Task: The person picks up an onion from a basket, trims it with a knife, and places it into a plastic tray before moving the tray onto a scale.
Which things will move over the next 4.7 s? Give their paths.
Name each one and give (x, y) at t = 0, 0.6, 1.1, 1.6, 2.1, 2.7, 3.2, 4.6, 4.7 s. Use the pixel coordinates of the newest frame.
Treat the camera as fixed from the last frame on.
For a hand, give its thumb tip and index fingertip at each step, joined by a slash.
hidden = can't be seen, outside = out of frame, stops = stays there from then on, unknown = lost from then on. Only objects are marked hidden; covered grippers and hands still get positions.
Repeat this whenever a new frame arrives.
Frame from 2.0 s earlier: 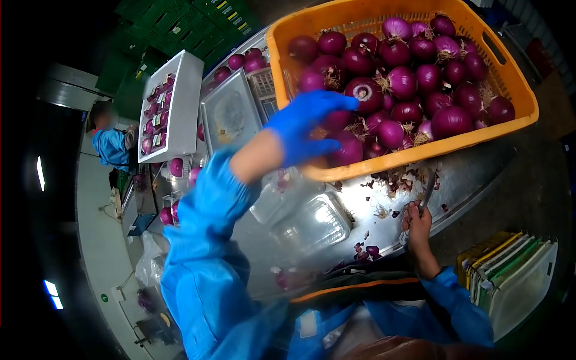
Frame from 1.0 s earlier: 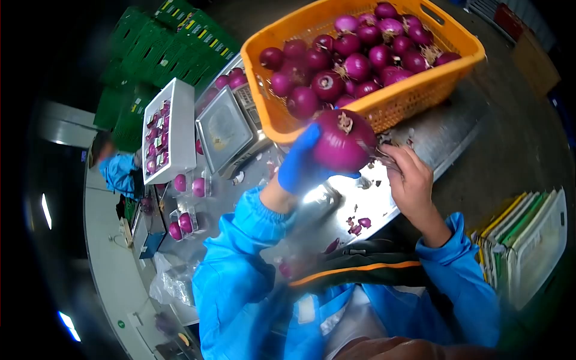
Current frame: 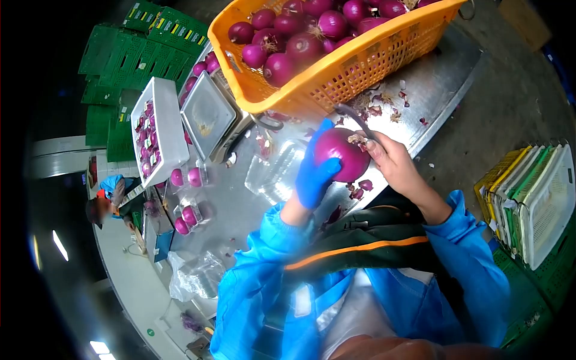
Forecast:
curved knife: (362, 125) (382, 136) (356, 140) (361, 109) (381, 103) (377, 125) (378, 136) (362, 198) (366, 182)
red onion: (341, 155) (328, 141) (330, 139) (345, 148) (343, 149) (350, 142) (345, 165) (245, 182) (245, 182)
left hand: (338, 161)/(326, 125) (345, 162)/(304, 117) (353, 157)/(303, 119) (338, 158)/(337, 119) (311, 128)/(356, 128) (356, 163)/(332, 116) (341, 182)/(341, 137) (224, 141)/(203, 128) (222, 97)/(205, 77)
right hand: (366, 145)/(362, 137) (379, 149)/(376, 127) (374, 152)/(369, 134) (361, 128)/(368, 105) (378, 121)/(384, 107) (380, 140)/(368, 152) (393, 141)/(386, 128) (372, 204)/(373, 198) (369, 191)/(375, 182)

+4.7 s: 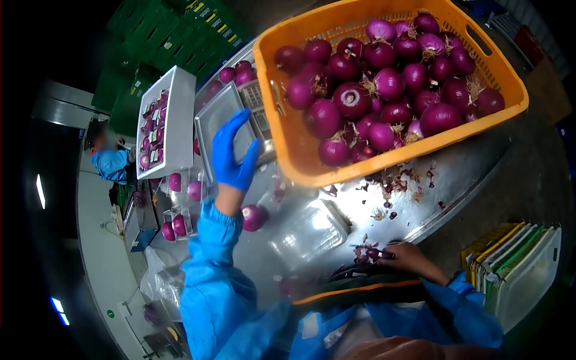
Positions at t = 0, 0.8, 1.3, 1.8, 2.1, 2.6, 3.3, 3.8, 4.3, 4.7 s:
curved knife: (376, 255) (420, 208) (427, 213) (432, 231) (416, 234) (415, 221) (437, 220) (412, 210) (398, 237) (414, 216)
red onion: (344, 67) (358, 52) (395, 216) (385, 240) (384, 236) (381, 232) (386, 230) (389, 230) (387, 245) (390, 237)
left hand: (260, 143)/(246, 115) (366, 64)/(352, 33) (397, 236)/(393, 175) (399, 272)/(377, 201) (400, 262)/(377, 205) (401, 251)/(373, 211) (390, 253)/(381, 195) (390, 251)/(386, 202) (392, 262)/(391, 218) (392, 255)/(381, 207)
right hand: (378, 264)/(384, 256) (418, 216)/(416, 216) (433, 222)/(438, 208) (431, 232)/(436, 218) (415, 242)/(423, 228) (416, 231)/(423, 216) (425, 231)/(426, 215) (406, 228)/(400, 234) (412, 240)/(412, 225) (411, 232)/(396, 228)

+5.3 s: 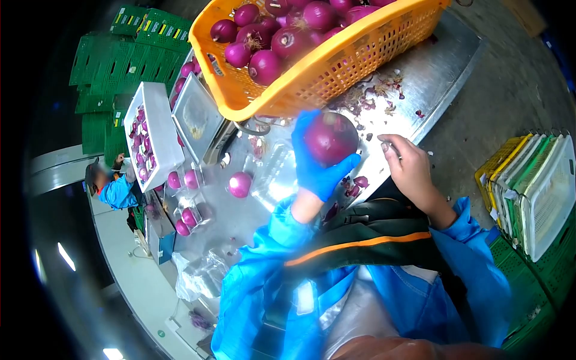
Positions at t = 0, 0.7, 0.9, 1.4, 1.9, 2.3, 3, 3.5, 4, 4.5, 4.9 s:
curved knife: (387, 144) (393, 127) (405, 135) (271, 168) (221, 166) (224, 165) (245, 168) (275, 158) (320, 150) (334, 137) (355, 130)
red onion: (239, 184) (239, 184) (239, 184) (239, 184) (238, 185) (214, 200) (188, 217) stops
red onion: (330, 139) (334, 152) (324, 156) (268, 194) (229, 170) (242, 172) (187, 206) (181, 206) stops
clear plastic tray: (248, 175) (248, 175) (248, 175) (248, 175) (248, 175) (246, 186) (190, 211) stops
clear plastic tray: hidden hidden hidden hidden hidden hidden hidden (281, 178) (289, 173) (278, 178) (234, 165)
stack of clear plastic trays: (277, 175) (277, 175) (277, 175) (277, 175) (277, 175) (277, 175) (277, 175) (282, 181) (292, 174) stops
left hand: (358, 157)/(313, 117) (353, 177)/(323, 129) (332, 177)/(317, 133) (262, 207)/(239, 179) (246, 183)/(230, 174) (250, 191)/(231, 175) (196, 209)/(181, 210) (264, 201)/(263, 184) (301, 203)/(297, 197) (283, 208)/(280, 208) (228, 162)/(215, 157)
right hand: (384, 153)/(382, 136) (381, 141)/(385, 130) (380, 148)/(381, 144) (266, 200)/(270, 172) (228, 180)/(230, 160) (228, 173)/(228, 160) (250, 177)/(243, 170) (264, 164)/(265, 158) (311, 159)/(307, 154) (327, 146)/(323, 141) (347, 135)/(341, 131)

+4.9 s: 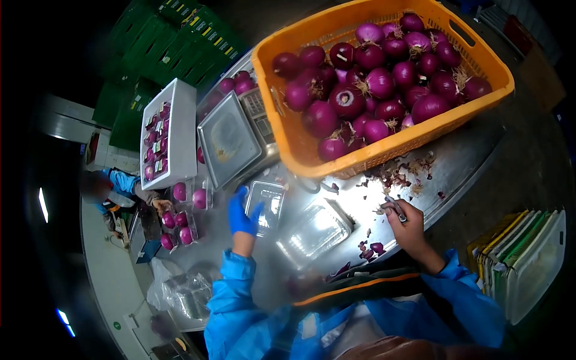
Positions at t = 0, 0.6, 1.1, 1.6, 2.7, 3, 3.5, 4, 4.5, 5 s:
curved knife: (396, 208) (436, 185) (461, 166) (404, 202) (401, 219) (393, 224) (410, 211) (403, 220) (416, 205) (421, 205)
red onion: (357, 77) (378, 78) (392, 72) (386, 203) (374, 219) (379, 234) (383, 228) (238, 160) (238, 149) (238, 149)
left hand: (258, 202)/(247, 193) (393, 97)/(387, 65) (412, 84)/(392, 46) (397, 237)/(378, 166) (376, 238)/(368, 197) (380, 254)/(377, 208) (391, 258)/(389, 208) (252, 166)/(219, 153) (219, 168)/(202, 167) (243, 230)/(240, 227)
right hand: (389, 211)/(384, 206) (429, 187)/(427, 182) (451, 175)/(449, 163) (427, 203)/(426, 182) (410, 229)/(410, 212) (411, 225)/(411, 216) (404, 225)/(393, 215) (395, 228)/(396, 223) (402, 210)/(404, 221) (401, 214)/(405, 219)

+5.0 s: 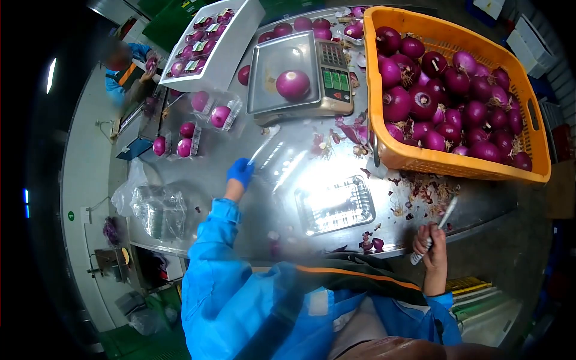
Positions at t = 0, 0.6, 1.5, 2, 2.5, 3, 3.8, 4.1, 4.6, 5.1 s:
curved knife: (439, 226) (403, 226) (386, 226) (418, 226) (434, 219) (475, 213) (454, 221) (450, 218) (438, 214) (423, 231)
red onion: (292, 85) (297, 84) (251, 178) stops
red onion: (456, 82) (456, 82) (456, 82) (456, 82) (458, 80) (473, 108) (415, 212) (412, 211) (406, 213) (407, 227)
clear plastic tray: (275, 160) (263, 176) stops
left hand: (254, 167)/(250, 163) (312, 94)/(301, 62) (262, 144)/(249, 124) (480, 142)/(502, 136) (470, 96)/(469, 75) (494, 106)/(489, 101) (433, 213)/(432, 195) (424, 232)/(426, 185) (412, 238)/(413, 191) (417, 248)/(422, 210)
right hand: (420, 225)/(420, 231) (401, 228)/(405, 225) (384, 240)/(387, 228) (414, 234)/(414, 231) (431, 227)/(430, 226) (473, 215)/(469, 208) (447, 231)/(456, 219) (437, 234)/(451, 209) (433, 227)/(424, 219) (429, 240)/(438, 227)

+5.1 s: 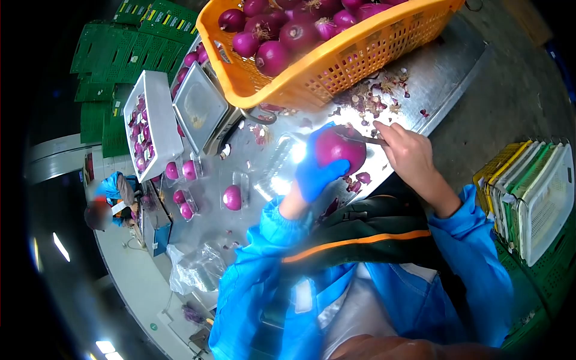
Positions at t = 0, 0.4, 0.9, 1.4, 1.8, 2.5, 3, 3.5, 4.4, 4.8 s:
curved knife: (367, 140) (367, 128) (401, 126) (322, 161) (225, 175) (214, 177) (212, 176) (219, 174) (290, 150) (349, 124)
red onion: (233, 197) (233, 197) (233, 197) (233, 197) (231, 197) (231, 206) hidden hidden (176, 216) (176, 216)
red onion: (341, 150) (347, 145) (332, 138) (304, 190) (218, 204) (213, 193) (207, 195) (176, 201) stops
clear plastic tray: (236, 191) (236, 191) (236, 191) (236, 191) (229, 187) (236, 194) (217, 199) (182, 204) (178, 208) (178, 208)
clear plastic tray: hidden hidden hidden hidden hidden hidden hidden hidden (285, 176) (216, 181)
stack of clear plastic trays: (281, 168) (281, 168) (281, 168) (281, 168) (281, 168) (281, 168) (281, 168) (281, 168) (279, 183) (276, 182)
left hand: (349, 166)/(339, 125) (359, 163)/(336, 118) (349, 159)/(316, 118) (308, 220)/(282, 172) (236, 194)/(227, 184) (246, 206)/(227, 194) (232, 202)/(219, 188) (189, 206)/(182, 198) (298, 203)/(295, 199) (229, 194)/(226, 193)
right hand: (384, 144)/(379, 125) (371, 146)/(369, 126) (387, 140)/(384, 127) (324, 178)/(315, 168) (225, 205)/(233, 175) (215, 191)/(223, 171) (216, 189)/(218, 177) (223, 189)/(223, 181) (277, 161)/(276, 156) (328, 140)/(324, 137)

